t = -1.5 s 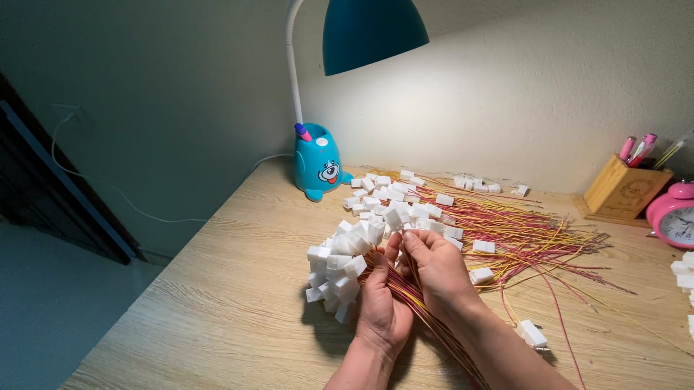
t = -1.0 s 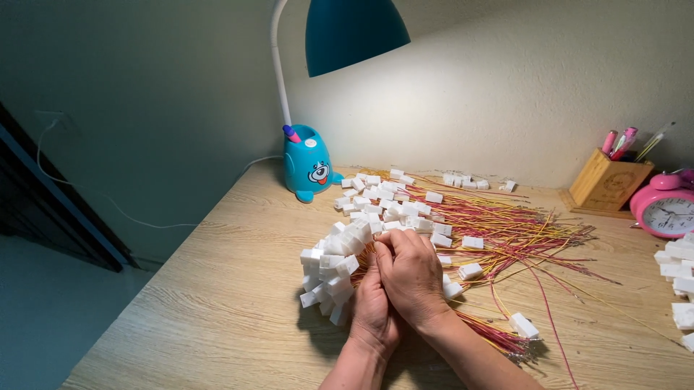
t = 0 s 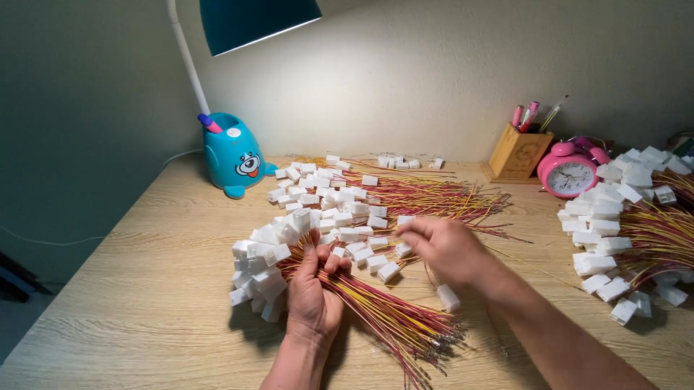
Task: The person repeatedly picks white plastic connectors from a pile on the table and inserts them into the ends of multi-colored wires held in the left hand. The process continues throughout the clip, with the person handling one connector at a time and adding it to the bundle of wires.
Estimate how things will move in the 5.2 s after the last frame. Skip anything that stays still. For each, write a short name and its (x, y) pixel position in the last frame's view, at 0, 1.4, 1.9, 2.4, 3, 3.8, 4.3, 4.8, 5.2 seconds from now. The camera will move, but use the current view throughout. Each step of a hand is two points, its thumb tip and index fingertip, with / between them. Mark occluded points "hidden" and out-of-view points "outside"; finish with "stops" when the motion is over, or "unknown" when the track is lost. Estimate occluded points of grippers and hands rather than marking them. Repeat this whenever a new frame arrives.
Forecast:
white connector with wires: (407, 221) (412, 220) (409, 222) (428, 169) (317, 220) hidden hidden hidden hidden
left hand: (308, 243)/(317, 231) (311, 244)/(319, 232) (311, 244)/(319, 234) (311, 243)/(320, 236) (308, 246)/(331, 228) (317, 239)/(334, 243) (331, 243)/(347, 245) (331, 245)/(339, 247) (328, 248)/(334, 237)
right hand: (404, 240)/(396, 238) (459, 209)/(458, 203) (419, 226)/(421, 225) (436, 183)/(435, 191) (317, 238)/(317, 239) (318, 234)/(333, 243) (433, 233)/(422, 231) (433, 250)/(423, 250) (431, 296)/(428, 277)

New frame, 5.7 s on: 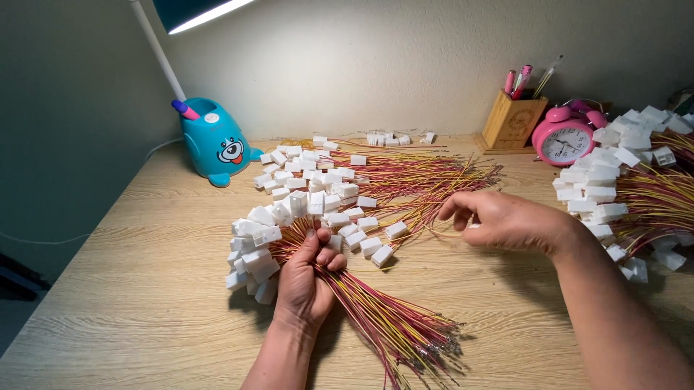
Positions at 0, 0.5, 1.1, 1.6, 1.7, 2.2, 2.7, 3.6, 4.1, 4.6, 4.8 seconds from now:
white connector with wires: (474, 223) (439, 286) stops
white connector with wires: (396, 230) (397, 232) (366, 245) (381, 205) (390, 198) (375, 246) (473, 96) (304, 196) (286, 203) hidden hidden
white connector with wires: (382, 256) (382, 256) (382, 256) (382, 256) (382, 256) (380, 262) (463, 122) (292, 210) (275, 213) hidden hidden
left hand: (313, 232)/(318, 227) (314, 232)/(317, 235) (314, 232)/(318, 230) (315, 234)/(319, 229) (315, 234)/(319, 230) (315, 234)/(319, 228) (316, 231)/(320, 235) (311, 226)/(323, 239) (309, 228)/(324, 217) (298, 228)/(317, 232) (308, 228)/(320, 226)
right hand: (471, 236)/(448, 223) (425, 223)/(418, 224) (385, 246)/(384, 242) (402, 211)/(398, 214) (408, 204)/(402, 211) (391, 258)/(393, 252) (457, 149)/(442, 154) (312, 227)/(304, 234) (294, 233)/(289, 236) (295, 230)/(300, 235) (361, 203)/(351, 198)

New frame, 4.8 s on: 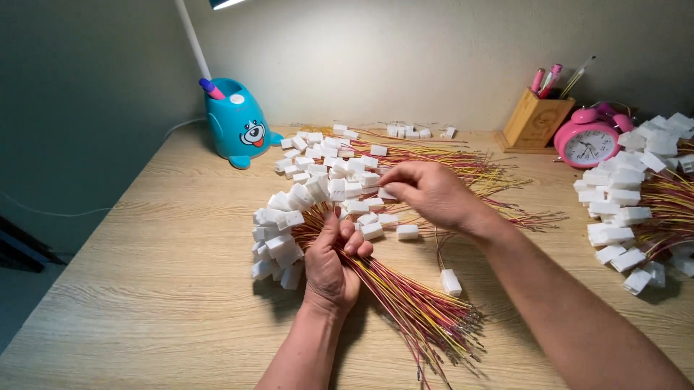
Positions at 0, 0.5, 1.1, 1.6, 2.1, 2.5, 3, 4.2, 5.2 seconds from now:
white connector with wires: (450, 282) (451, 287) (452, 302) (418, 222) (423, 247) (475, 157) (422, 259) (527, 76) (320, 189)
white connector with wires: (408, 232) (408, 232) (408, 232) (408, 232) (433, 264) (433, 268) (441, 270) (538, 90) (302, 193)
left hand: (330, 214)/(342, 213) (332, 219)/(342, 213) (332, 217)/(342, 215) (333, 216)/(343, 225) (332, 218)/(343, 214) (333, 216)/(342, 229) (332, 215)/(344, 213) (334, 212)/(341, 235) (324, 214)/(347, 201)
right hand: (388, 191)/(378, 186) (451, 271)/(439, 279) (447, 287)/(446, 288) (429, 225)/(427, 222) (435, 241)/(440, 240) (468, 173)/(458, 180) (436, 254)/(438, 252) (526, 110)/(510, 135) (352, 188)/(352, 203)

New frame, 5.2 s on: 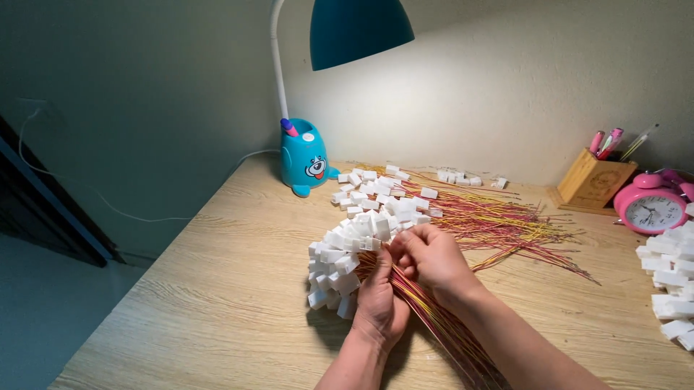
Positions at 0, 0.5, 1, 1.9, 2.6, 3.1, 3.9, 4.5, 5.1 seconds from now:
bundle of red and yellow wires with white connectors: (358, 263) (363, 262) (358, 261) (358, 262) (358, 262) (358, 265) (365, 268) (351, 267) (342, 266)
white connector with wires: hidden hidden (445, 267) (470, 262) (459, 274) (443, 193) hidden hidden hidden
white connector with wires: (437, 276) (437, 276) (437, 276) (464, 280) (470, 286) (441, 202) hidden hidden hidden
left hand: (384, 247)/(405, 238) (393, 248)/(404, 241) (388, 248)/(398, 241) (387, 249)/(397, 243) (387, 250)/(396, 245) (392, 249)/(404, 244) (400, 253)/(403, 237) (380, 253)/(386, 256) (369, 253)/(374, 253)
right hand: (411, 227)/(410, 241) (391, 250)/(401, 250) (464, 267)/(462, 265) (504, 246)/(503, 253) (478, 284)/(486, 282) (454, 227)/(453, 228) (397, 258)/(402, 252) (431, 294)/(418, 255) (500, 245)/(492, 238)

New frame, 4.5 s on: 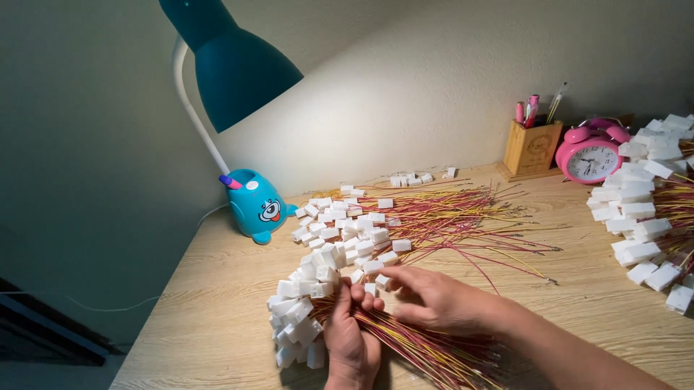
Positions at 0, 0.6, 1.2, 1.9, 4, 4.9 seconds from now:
white connector with wires: (401, 246) (401, 246) (401, 246) (401, 246) (401, 246) (386, 257)
right hand: (395, 311)/(376, 274) (453, 239)/(444, 234) (387, 268)/(382, 225) (398, 282)/(372, 297) unknown

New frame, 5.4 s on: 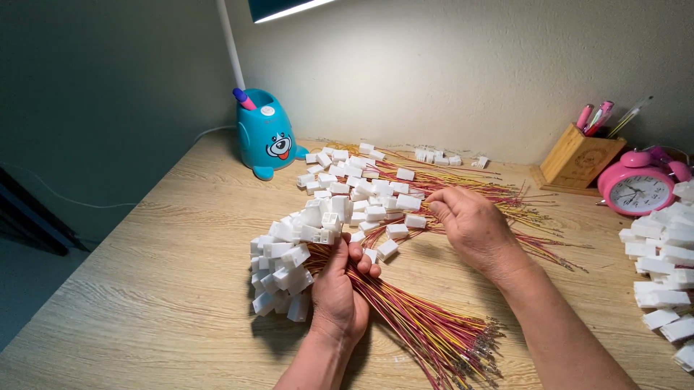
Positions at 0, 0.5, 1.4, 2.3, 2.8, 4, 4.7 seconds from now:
bundle of red and yellow wires with white connectors: (306, 258) (305, 257) (309, 262) (321, 261) (316, 260) (317, 263) (311, 263)
white connector with wires: (409, 203) (420, 221) (378, 197) hidden hidden hidden hidden
white connector with wires: (397, 231) (397, 231) (365, 206) hidden hidden hidden hidden
white connector with wires: hidden hidden hidden hidden (390, 212) (401, 178) (368, 199)
left hand: (339, 237)/(348, 241) (340, 236)/(348, 240) (342, 236)/(362, 231) (358, 241)/(367, 225) (352, 236)/(366, 241) (352, 241)/(356, 232) (349, 239)/(369, 221)
right hand: (433, 205)/(430, 204) (434, 230)/(437, 221) (386, 228)/(372, 215) (365, 243)/(365, 236) (403, 212)/(407, 206) (406, 192)/(408, 197) (368, 227)/(361, 235)

